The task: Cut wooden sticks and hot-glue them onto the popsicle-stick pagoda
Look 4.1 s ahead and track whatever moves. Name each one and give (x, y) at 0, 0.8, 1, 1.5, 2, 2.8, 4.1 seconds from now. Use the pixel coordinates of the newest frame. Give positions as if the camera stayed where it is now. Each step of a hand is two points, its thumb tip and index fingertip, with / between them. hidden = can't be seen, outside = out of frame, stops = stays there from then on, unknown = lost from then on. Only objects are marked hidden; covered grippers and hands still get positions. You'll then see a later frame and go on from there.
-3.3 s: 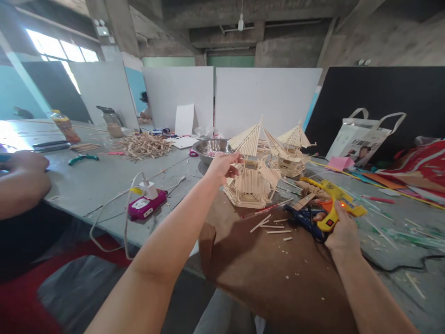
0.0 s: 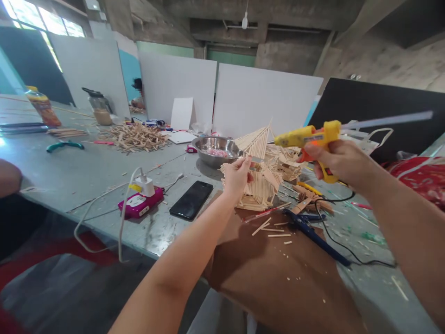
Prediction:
yellow hot glue gun: (316, 142) (264, 127) (260, 128) (259, 130) (259, 131) (258, 131) (328, 160)
left hand: (251, 158)/(255, 162) (255, 160)/(259, 167) (255, 160)/(259, 167) (256, 160)/(258, 171) (256, 160)/(259, 170) (256, 160)/(259, 170) (252, 157)/(254, 152)
right hand: (312, 149)/(311, 154) (255, 141)/(272, 145) (253, 142)/(275, 146) (252, 143)/(271, 142) (255, 144)/(269, 143) (252, 145)/(272, 143) (318, 162)/(318, 174)

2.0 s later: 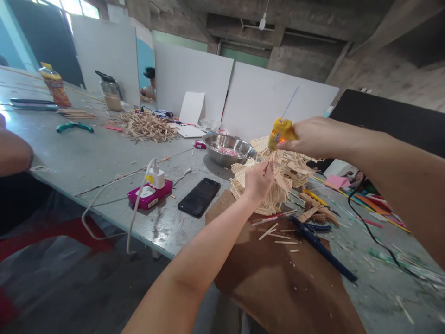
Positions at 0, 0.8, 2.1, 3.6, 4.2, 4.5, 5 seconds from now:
yellow hot glue gun: (282, 134) (281, 134) (354, 171) (347, 226) (342, 229) (345, 230) (328, 229)
short wooden stick: (270, 159) (270, 159) (269, 152) (275, 147) hidden hidden hidden
short thin wooden stick: (287, 231) (287, 231) (287, 231) (287, 231) (287, 231) (291, 233) (297, 237)
left hand: (274, 163)/(275, 173) (274, 163)/(275, 173) (270, 159)/(270, 155) (274, 153)/(266, 158) (297, 210)/(286, 221) (303, 222)/(301, 230) (314, 241)/(311, 251)
right hand: (277, 147)/(289, 148) (275, 147)/(292, 148) (345, 173)/(340, 184) (344, 230)/(337, 234) (347, 234)/(331, 231) (332, 235)/(326, 232) (313, 237)/(311, 230)

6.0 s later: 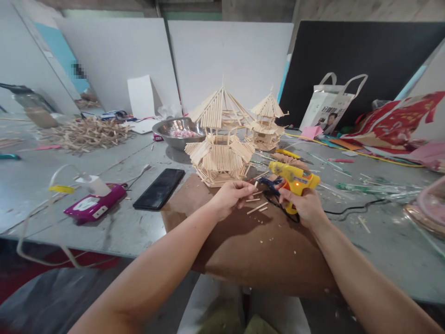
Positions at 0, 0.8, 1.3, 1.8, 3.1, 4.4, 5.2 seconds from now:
yellow hot glue gun: (294, 182) (287, 187) (286, 187) (287, 186) (294, 186) (295, 184) (297, 183)
short thin wooden stick: (255, 186) (248, 177) (248, 178) (249, 177) (194, 127) (197, 125) hidden
left hand: (257, 188)/(254, 193) (248, 180)/(247, 184) (248, 181)/(247, 184) (249, 182)/(248, 186) (198, 132)/(196, 136) (200, 128)/(199, 133) (239, 160)/(240, 157)
right hand: (280, 190)/(281, 187) (283, 191)/(281, 197) (282, 191)/(281, 198) (282, 190)/(282, 198) (289, 187)/(285, 198) (290, 187)/(285, 197) (293, 185)/(287, 192)

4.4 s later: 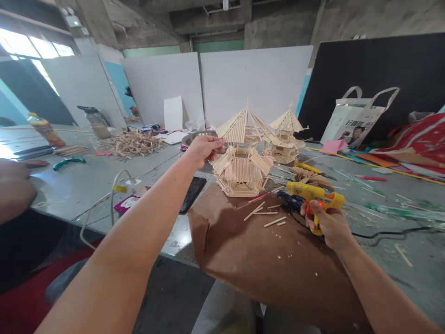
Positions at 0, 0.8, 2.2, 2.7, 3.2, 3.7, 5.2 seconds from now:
yellow hot glue gun: (317, 199) (320, 197) (322, 196) stops
long thin wooden stick: (254, 211) (254, 211) (254, 211) (254, 211) (254, 211) (259, 208) (218, 161)
left hand: (226, 141)/(225, 146) (260, 171)/(261, 168) (247, 148)/(245, 153) (241, 148)/(241, 152) (254, 196)/(256, 197) (250, 216)/(255, 209) (220, 165)/(218, 169)
right hand: (311, 201)/(307, 211) (315, 199)/(308, 206) (318, 197)/(310, 204) (318, 196)/(311, 204) (322, 194)/(314, 199) (319, 194)/(312, 198) (318, 195)/(311, 201)

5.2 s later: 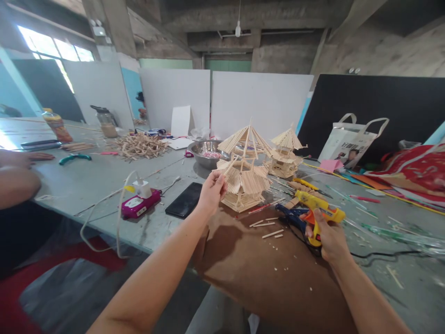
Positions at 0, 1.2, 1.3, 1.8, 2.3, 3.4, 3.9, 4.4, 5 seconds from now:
long thin wooden stick: (227, 170) (237, 152) (238, 151) (239, 143) stops
left hand: (227, 174)/(224, 178) (237, 151)/(236, 157) (237, 151)/(235, 156) (237, 149)/(236, 156) stops

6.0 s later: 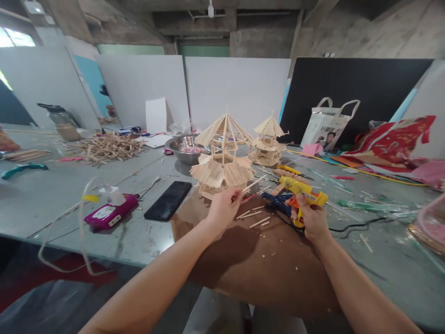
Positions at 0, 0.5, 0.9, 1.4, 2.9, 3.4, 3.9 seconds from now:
yellow hot glue gun: (303, 193) (283, 206) (281, 206) (283, 205) hidden hidden hidden
left hand: (243, 197)/(246, 198) (244, 202)/(244, 205) (243, 202)/(240, 204) (242, 201)/(240, 203) stops
right hand: (297, 196)/(292, 200) (276, 215)/(275, 211) stops

